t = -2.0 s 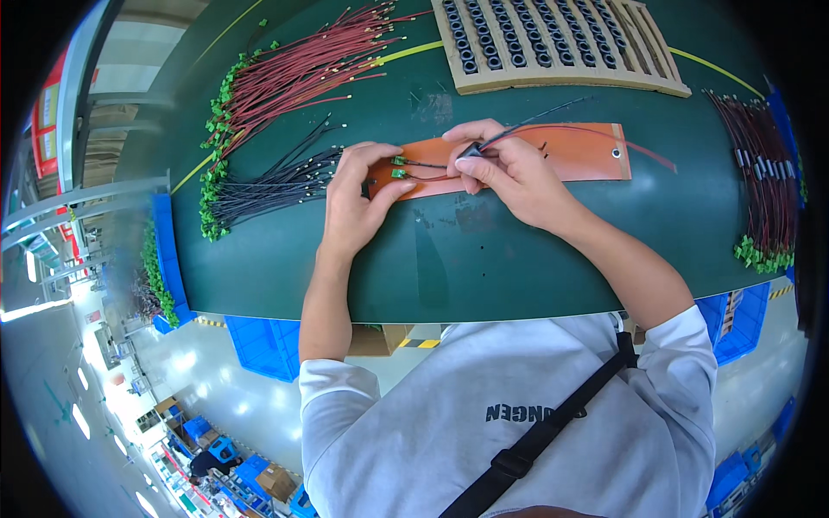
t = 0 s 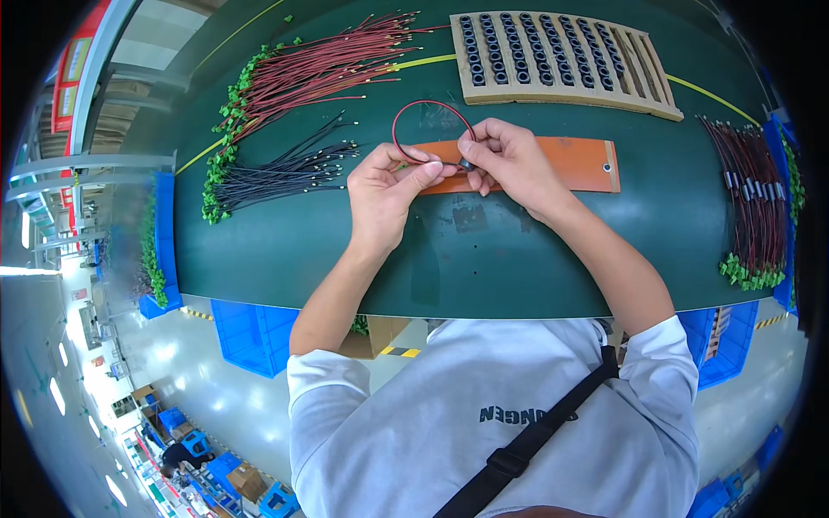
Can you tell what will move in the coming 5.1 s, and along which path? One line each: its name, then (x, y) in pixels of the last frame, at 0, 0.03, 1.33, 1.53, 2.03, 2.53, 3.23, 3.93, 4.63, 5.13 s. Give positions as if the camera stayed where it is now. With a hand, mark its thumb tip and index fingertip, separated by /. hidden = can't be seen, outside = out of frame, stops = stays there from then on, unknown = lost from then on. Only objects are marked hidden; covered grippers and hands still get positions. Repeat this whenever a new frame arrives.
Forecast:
red and black wire pair with ferrite core and green connectors: (465, 163) (466, 163) (462, 163) (461, 153) (451, 166) (479, 175) (490, 161) (491, 166) stops
left hand: (434, 166)/(426, 157) (433, 166)/(426, 158) (460, 176)/(455, 168) (453, 184)/(448, 176) (467, 174)/(465, 158) (494, 149)/(497, 152) (516, 165)/(519, 166) (515, 170)/(520, 170) (519, 171)/(521, 172) (521, 173)/(524, 174)
right hand: (463, 142)/(463, 149) (462, 142)/(462, 149) (457, 151)/(461, 136) (454, 154)/(459, 135) (473, 161)/(482, 155) (567, 156)/(570, 152) (577, 138)/(571, 155) (560, 147)/(559, 154) (557, 149)/(555, 157) (549, 156)/(543, 164)

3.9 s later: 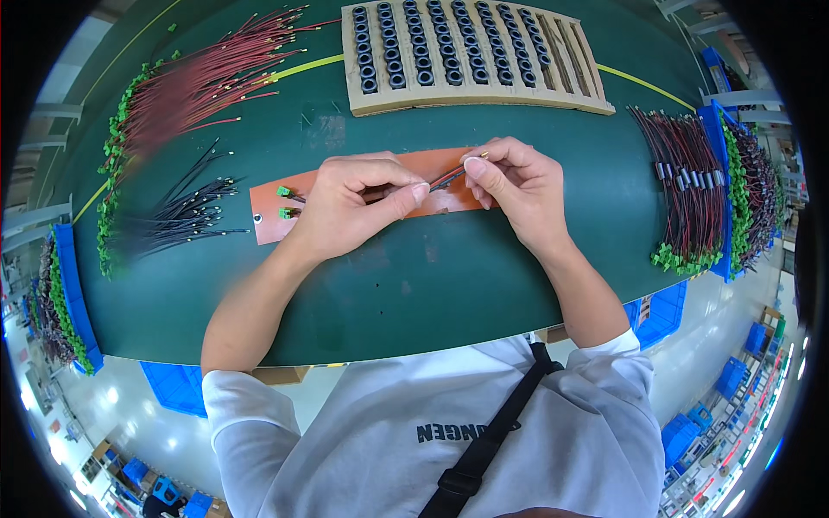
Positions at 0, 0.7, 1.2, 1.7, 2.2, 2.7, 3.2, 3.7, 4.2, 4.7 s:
red and black wire pair with ferrite core and green connectors: (386, 192) (383, 193) (383, 196) (388, 200) (377, 197) (391, 186) (419, 179) (426, 179) (465, 175) (480, 162)
left hand: (416, 192)/(422, 191) (420, 193)/(422, 194) (423, 198)/(427, 197) (405, 158)/(419, 166) (369, 210)/(364, 205) (381, 196)/(375, 187) (411, 189)/(410, 157) (427, 192)/(427, 158) (472, 174)/(466, 178) (486, 170)/(480, 175)
right hand: (470, 162)/(468, 168) (466, 164)/(463, 173) (456, 173)/(449, 180) (461, 166)/(463, 175) (464, 168)/(469, 167) (462, 177)/(476, 181) (488, 172)/(502, 176) (508, 159)/(523, 171) (504, 166)/(518, 180) (506, 154)/(518, 167)

